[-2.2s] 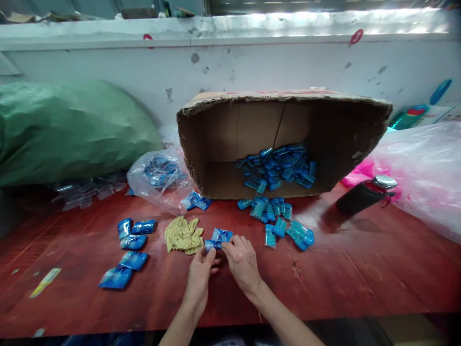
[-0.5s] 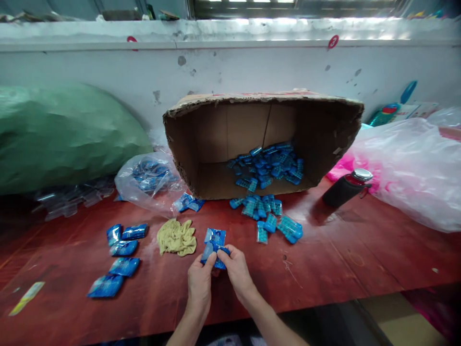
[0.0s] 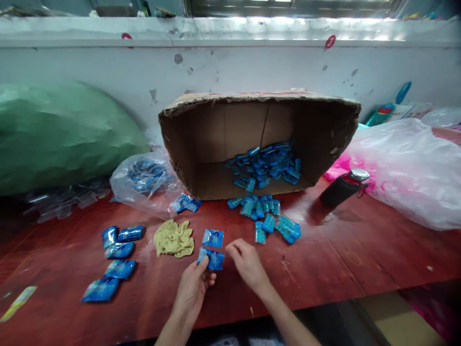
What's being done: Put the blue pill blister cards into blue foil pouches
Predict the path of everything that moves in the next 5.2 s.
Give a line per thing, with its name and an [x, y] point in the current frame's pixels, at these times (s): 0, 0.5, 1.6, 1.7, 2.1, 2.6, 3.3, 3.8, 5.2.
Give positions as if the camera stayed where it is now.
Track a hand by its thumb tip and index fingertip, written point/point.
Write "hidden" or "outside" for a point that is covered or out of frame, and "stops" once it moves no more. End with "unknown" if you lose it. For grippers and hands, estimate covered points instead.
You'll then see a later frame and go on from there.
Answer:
blue pill blister card: [260, 233] [243, 233] [229, 253] [228, 254] [226, 257] [223, 260] [222, 269] [223, 272] hidden
left hand: [210, 255]/[208, 262] [203, 258]/[204, 267] [202, 259]/[205, 265] [200, 260]/[204, 265] [199, 261]/[201, 264] [203, 259]/[205, 260] [210, 259]/[213, 255] [214, 261]/[217, 258] [219, 264]/[226, 260]
right hand: [230, 244]/[230, 253] [239, 240]/[242, 232] [233, 246]/[233, 239] [233, 248]/[234, 240] [232, 254]/[235, 245] [226, 264]/[232, 254] [226, 269]/[226, 261] [225, 274]/[224, 250] [225, 279]/[221, 253]

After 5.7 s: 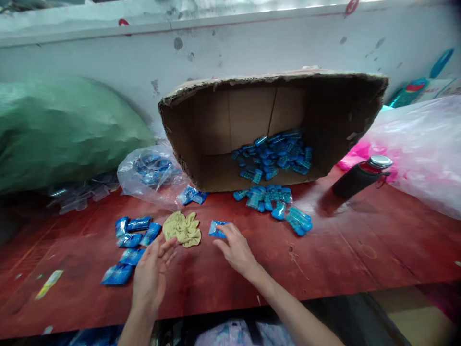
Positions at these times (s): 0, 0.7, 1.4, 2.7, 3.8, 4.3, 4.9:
blue foil pouch: [218, 230] [218, 229] [219, 225] [228, 236] [231, 242] [231, 242] [230, 246]
left hand: [154, 239]/[163, 232] [192, 240]/[187, 229] [212, 239]/[207, 237] [219, 239]/[224, 241] unknown
right hand: [215, 241]/[212, 228] [219, 232]/[219, 225] [225, 228]/[225, 229] [233, 235]/[231, 239] [236, 235]/[236, 242] [233, 239]/[233, 241] [232, 238]/[233, 245]

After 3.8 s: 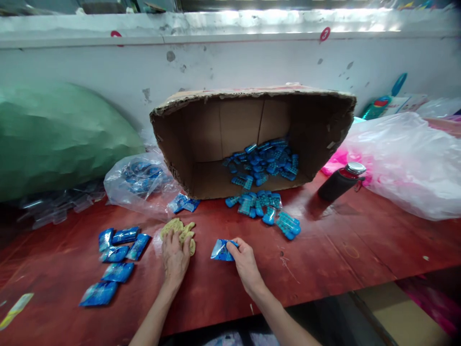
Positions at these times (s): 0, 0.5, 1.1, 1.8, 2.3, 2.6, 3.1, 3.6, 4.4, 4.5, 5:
blue foil pouch: [223, 250] [223, 250] [223, 254] [220, 255] [220, 253] [223, 255] [221, 255] [229, 262] [216, 255] [213, 257] [213, 257]
blue pill blister card: hidden hidden hidden hidden hidden hidden hidden [289, 227] [261, 230] [255, 232] [234, 255]
right hand: [228, 242]/[228, 250] [225, 247]/[225, 250] [224, 246]/[225, 253] [225, 248]/[227, 240] [228, 248]/[227, 240] [230, 249]/[227, 244] [232, 254]/[232, 239] [234, 256]/[232, 239] [265, 237]/[261, 225] [258, 239]/[253, 228] [237, 265]/[231, 255]

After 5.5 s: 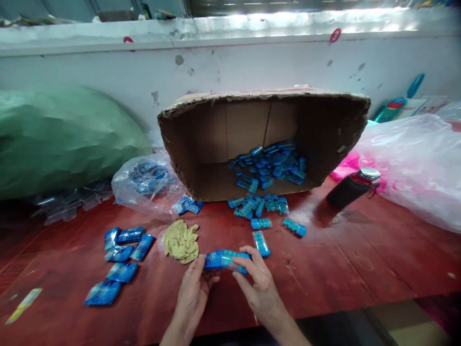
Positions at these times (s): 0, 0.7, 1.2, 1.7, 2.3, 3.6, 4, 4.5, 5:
blue foil pouch: [215, 259] [218, 262] [218, 270] [223, 268] [225, 270] [221, 263] [217, 266] [218, 268] [219, 262]
blue pill blister card: [235, 260] [230, 270] [227, 284] [231, 282] [235, 285] hidden hidden hidden hidden
left hand: [207, 256]/[207, 259] [213, 256]/[213, 257] [217, 262]/[225, 256] [223, 266]/[228, 263] [227, 271]/[233, 266] [226, 262]/[228, 256] [222, 263]/[223, 259] stops
right hand: [240, 274]/[232, 264] [233, 275]/[228, 260] [227, 297]/[226, 250] [229, 294]/[225, 252] [234, 303]/[224, 253] [236, 269]/[235, 264] [229, 277]/[231, 265] [230, 275]/[233, 260] [229, 276]/[231, 260]

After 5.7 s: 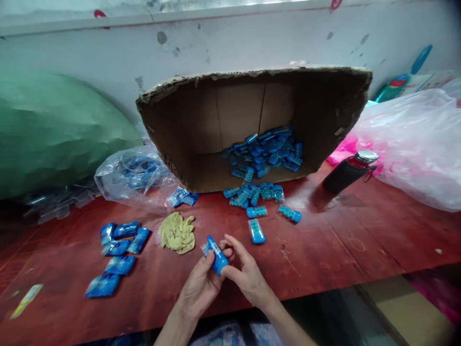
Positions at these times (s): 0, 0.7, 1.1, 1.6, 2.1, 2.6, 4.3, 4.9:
blue foil pouch: [215, 254] [215, 256] [215, 253] [214, 253] [212, 253] [211, 254] [67, 272] [67, 272]
crumpled yellow cloth: [177, 233] [177, 233] [177, 233] [177, 233] [177, 233] [177, 233] [175, 233] [187, 225]
left hand: [215, 252]/[220, 245] [220, 253]/[227, 249] [222, 257]/[228, 249] [219, 254]/[225, 252] [216, 252]/[221, 245] [218, 252]/[219, 248] [179, 235]/[173, 223] [189, 233]/[190, 226]
right hand: [222, 268]/[226, 237] [226, 263]/[226, 239] [225, 262]/[223, 241] [223, 269]/[219, 247] [225, 262]/[222, 250] [222, 269]/[223, 261] [181, 240]/[177, 228] [197, 234]/[187, 227]

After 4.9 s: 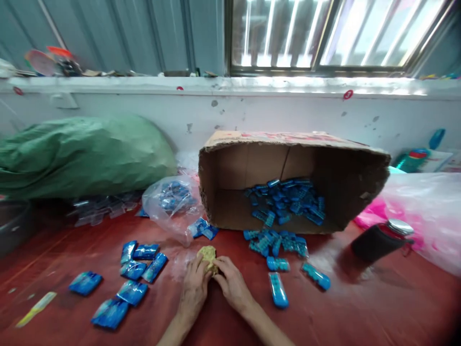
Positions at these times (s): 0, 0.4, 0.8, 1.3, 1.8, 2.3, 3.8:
crumpled yellow cloth: [207, 259] [189, 264] [188, 265] [183, 268] stops
blue foil pouches: [209, 232] [201, 226] [211, 238] [207, 239] [205, 249] [216, 264] [217, 281]
left hand: [207, 270]/[209, 262] [189, 274]/[191, 266] [193, 274]/[191, 266] [196, 253]/[195, 245] [198, 258]/[195, 247] [217, 260]/[217, 259] [221, 278]/[219, 278]
right hand: [217, 273]/[209, 262] [206, 241]/[200, 233] [215, 247]/[206, 236] [208, 237]/[201, 228] [209, 247]/[207, 233] [215, 268]/[214, 245] [226, 282]/[219, 283]

